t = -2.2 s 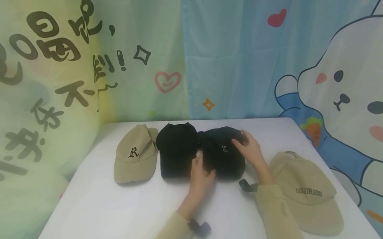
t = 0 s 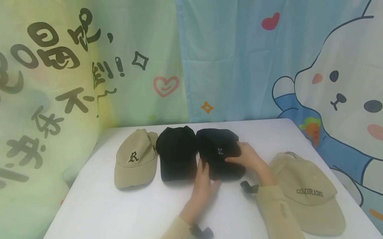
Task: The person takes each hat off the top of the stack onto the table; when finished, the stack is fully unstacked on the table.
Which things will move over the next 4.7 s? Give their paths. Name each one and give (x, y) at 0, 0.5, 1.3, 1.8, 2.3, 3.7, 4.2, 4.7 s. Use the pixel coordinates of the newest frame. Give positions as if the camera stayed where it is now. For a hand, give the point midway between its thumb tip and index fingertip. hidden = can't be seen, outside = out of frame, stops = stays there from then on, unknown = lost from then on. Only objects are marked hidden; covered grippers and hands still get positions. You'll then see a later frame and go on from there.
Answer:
left hand: (217, 169) (216, 169) (217, 169) (217, 168) (216, 168) (259, 185) (304, 212) (295, 211)
right hand: (233, 151) (232, 149) (232, 149) (231, 149) (231, 149) (281, 163) (323, 208) (313, 204)

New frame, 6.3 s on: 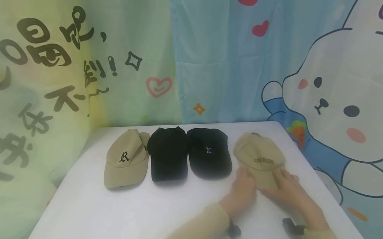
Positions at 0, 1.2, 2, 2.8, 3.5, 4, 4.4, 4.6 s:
beige COLORADO cap: (262, 160) (253, 151) (251, 150) stops
left hand: (254, 180) (255, 176) (253, 174) (252, 172) (253, 172) (257, 177) stops
right hand: (268, 173) (260, 164) (258, 163) (257, 161) (258, 164) stops

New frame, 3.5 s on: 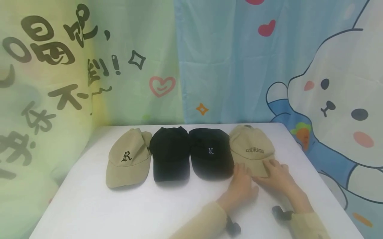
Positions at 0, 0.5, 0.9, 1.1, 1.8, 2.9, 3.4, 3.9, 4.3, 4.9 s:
left hand: (256, 174) (260, 179) (261, 181) (261, 180) (259, 177) (258, 176) (262, 178) (260, 175) (258, 172) (259, 171)
right hand: (261, 166) (262, 167) (263, 167) (263, 167) (264, 167) (263, 166) (264, 166) (268, 165) (269, 164) (271, 163)

